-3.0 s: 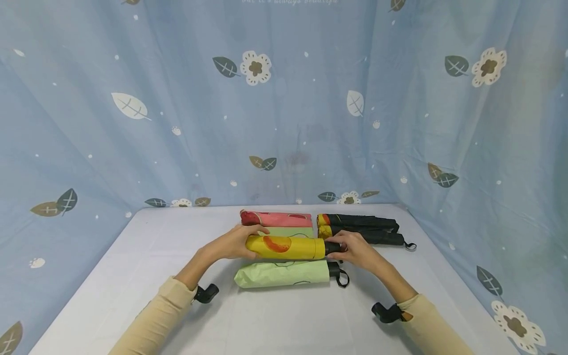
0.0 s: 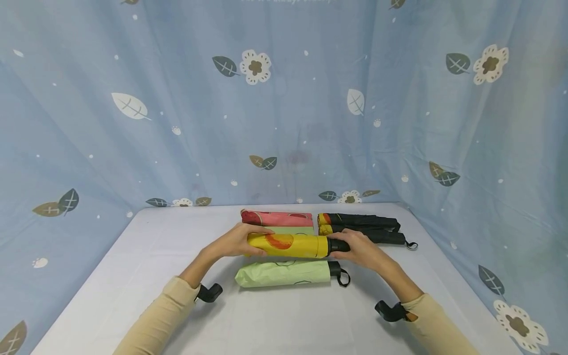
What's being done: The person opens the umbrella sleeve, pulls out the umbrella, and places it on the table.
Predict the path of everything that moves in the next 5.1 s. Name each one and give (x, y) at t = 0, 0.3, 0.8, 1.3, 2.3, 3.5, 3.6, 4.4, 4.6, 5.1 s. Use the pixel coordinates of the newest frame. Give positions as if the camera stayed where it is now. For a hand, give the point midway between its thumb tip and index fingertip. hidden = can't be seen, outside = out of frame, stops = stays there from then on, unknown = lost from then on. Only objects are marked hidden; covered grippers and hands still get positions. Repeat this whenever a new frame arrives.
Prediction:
yellow umbrella sleeve: (288, 246) (287, 245) (288, 243) (288, 243) (287, 243) (281, 240) (281, 241) (276, 241) stops
black and pink folded umbrella: (337, 245) (338, 244) (341, 241) (342, 240) (346, 241) (347, 241) (348, 241) (352, 244) (356, 244) (361, 245)
left hand: (268, 248) (268, 248) (269, 247) (269, 247) (265, 247) (257, 241) (257, 241) (251, 243) stops
right hand: (328, 248) (328, 247) (332, 244) (334, 243) (347, 242) (358, 244) (359, 244) (377, 246) (382, 246) (391, 249)

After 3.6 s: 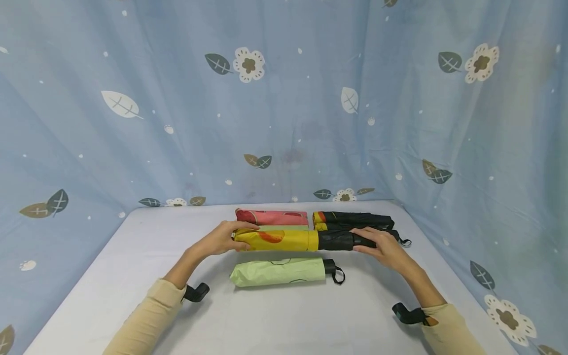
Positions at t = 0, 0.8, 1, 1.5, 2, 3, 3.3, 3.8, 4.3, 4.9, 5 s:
yellow umbrella sleeve: (276, 240) (271, 240) (271, 241) (269, 242) (268, 247) (269, 250) stops
black and pink folded umbrella: (343, 240) (347, 242) (351, 242) (356, 243) stops
right hand: (353, 242) (372, 244) (376, 244) (385, 246) (393, 249) (389, 248) (389, 248) (392, 249) (394, 245) (377, 245) (374, 246)

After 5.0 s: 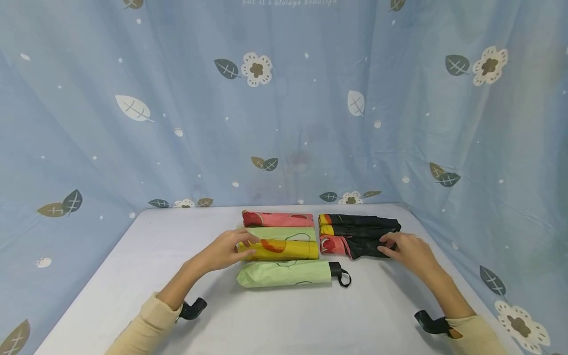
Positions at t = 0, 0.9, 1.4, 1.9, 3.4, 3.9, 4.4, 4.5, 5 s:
left hand: (254, 251) (260, 277) (261, 279) (261, 279) (265, 272) stops
right hand: (380, 249) (345, 261) (336, 270) (332, 274) (331, 271) (330, 270) (334, 270) (334, 270) (329, 268)

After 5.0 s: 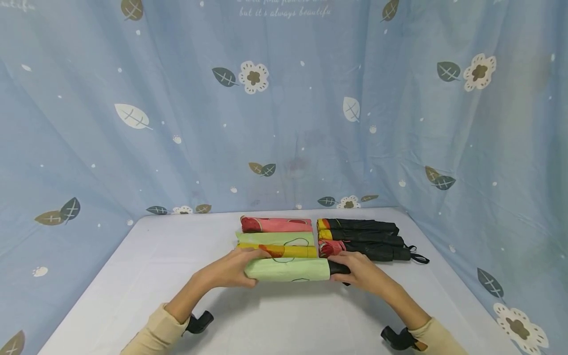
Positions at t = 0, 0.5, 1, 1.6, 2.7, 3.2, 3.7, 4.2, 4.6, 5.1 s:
black and yellow folded umbrella: (339, 267) (339, 268) (340, 268) (342, 266) (347, 267) (353, 267) (356, 267) (360, 265) (364, 263) (367, 264)
right hand: (327, 272) (327, 271) (328, 271) (335, 270) (354, 269) (367, 269) (376, 269) (384, 268) (393, 268) (397, 269)

